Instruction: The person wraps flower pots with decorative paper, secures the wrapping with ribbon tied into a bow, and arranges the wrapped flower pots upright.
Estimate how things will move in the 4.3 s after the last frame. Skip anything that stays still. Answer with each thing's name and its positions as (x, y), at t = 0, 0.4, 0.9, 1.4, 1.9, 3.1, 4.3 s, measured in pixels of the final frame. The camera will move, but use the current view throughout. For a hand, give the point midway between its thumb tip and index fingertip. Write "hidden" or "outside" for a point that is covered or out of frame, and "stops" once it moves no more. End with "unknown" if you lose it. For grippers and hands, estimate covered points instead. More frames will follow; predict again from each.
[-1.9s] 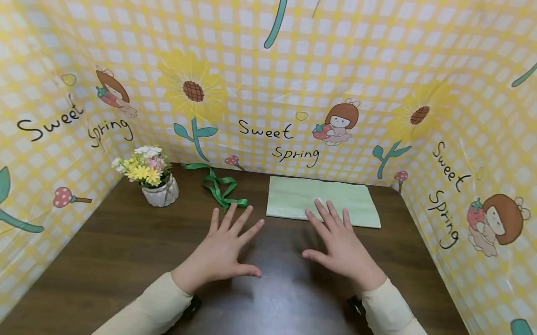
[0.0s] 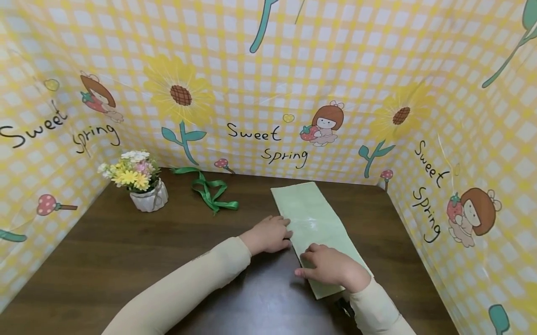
left hand: (283, 239) (286, 234) (289, 233) (291, 234) (291, 233) (318, 236) (347, 243)
right hand: (289, 264) (290, 258) (293, 255) (305, 249) (342, 235) (345, 247) (348, 248)

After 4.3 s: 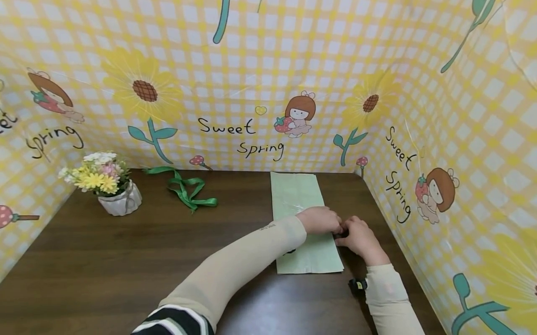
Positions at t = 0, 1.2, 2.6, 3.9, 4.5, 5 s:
green and cream wrapping paper: (303, 219) (299, 220) (274, 222) (259, 230) stops
left hand: (326, 232) (271, 194) (217, 233) (197, 238) (197, 240) (190, 222)
right hand: (327, 237) (320, 232) (316, 231) (299, 232) stops

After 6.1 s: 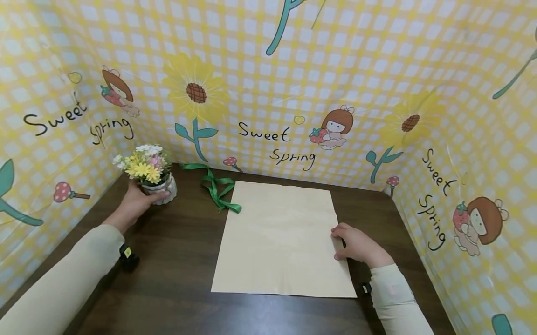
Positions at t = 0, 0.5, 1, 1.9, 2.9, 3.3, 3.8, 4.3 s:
green and cream wrapping paper: (283, 234) (283, 234) (283, 234) (283, 234) (283, 239) (272, 245) (263, 249) (264, 248)
white pot of flowers: (153, 175) (153, 175) (162, 171) (269, 186) (287, 208) (277, 212) (269, 215) (277, 215)
left hand: (148, 179) (151, 180) (161, 176) (262, 194) (278, 214) (269, 218) (258, 222) (262, 224)
right hand: (323, 244) (323, 244) (323, 244) (323, 243) (322, 243) (315, 247) (308, 250) (308, 250)

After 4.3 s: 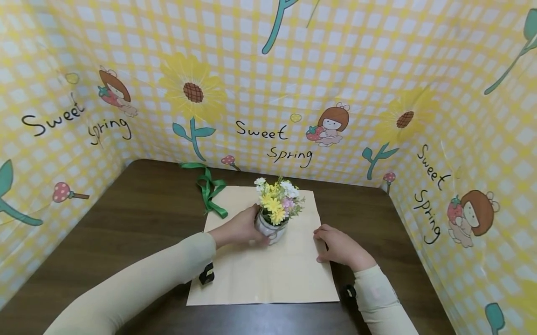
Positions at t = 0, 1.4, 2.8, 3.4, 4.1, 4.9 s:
white pot of flowers: (275, 212) (307, 217) (306, 227) stops
left hand: (260, 221) (279, 223) (287, 227) (286, 223) (211, 214) (214, 218)
right hand: (306, 246) (305, 245) (289, 224) stops

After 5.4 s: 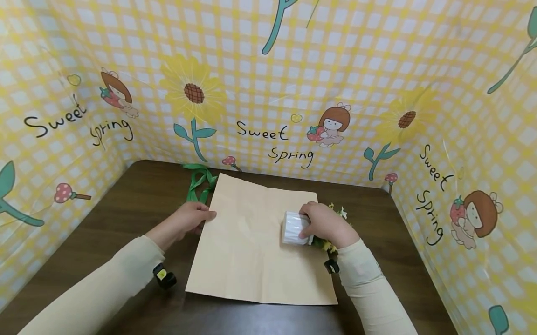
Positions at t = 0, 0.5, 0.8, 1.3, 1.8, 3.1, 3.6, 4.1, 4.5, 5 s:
green and cream wrapping paper: (262, 239) (262, 240) (255, 239) (244, 238) (244, 241) (257, 234) (257, 232) (263, 234) (264, 233) (268, 234)
white pot of flowers: (304, 230) (302, 229) (297, 228) (282, 227) (270, 227) (294, 237) (292, 237) (297, 232) (301, 227) (301, 227)
left hand: (207, 215) (205, 216) (202, 212) (198, 202) (222, 192) (273, 204) (250, 212) (251, 218) stops
right hand: (291, 225) (290, 225) (284, 222) (269, 223) (256, 221) (260, 214) (256, 217) unknown

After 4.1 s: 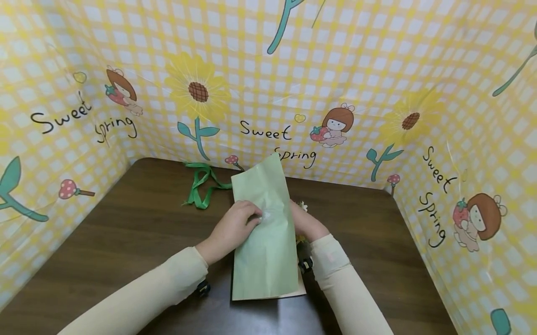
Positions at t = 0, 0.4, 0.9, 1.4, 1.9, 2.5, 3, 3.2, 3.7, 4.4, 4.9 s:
green and cream wrapping paper: (265, 233) (266, 232) (270, 233) (271, 235) (274, 233) (259, 219) (254, 217) stops
white pot of flowers: (300, 232) (304, 227) (304, 227) (303, 215) (295, 199) (269, 185) (263, 184) (263, 184) (263, 185) (257, 183) (254, 184)
left hand: (254, 217) (254, 221) (254, 220) (253, 219) (254, 221) (249, 220) (224, 211) (197, 212) (190, 234) (179, 240) (230, 227)

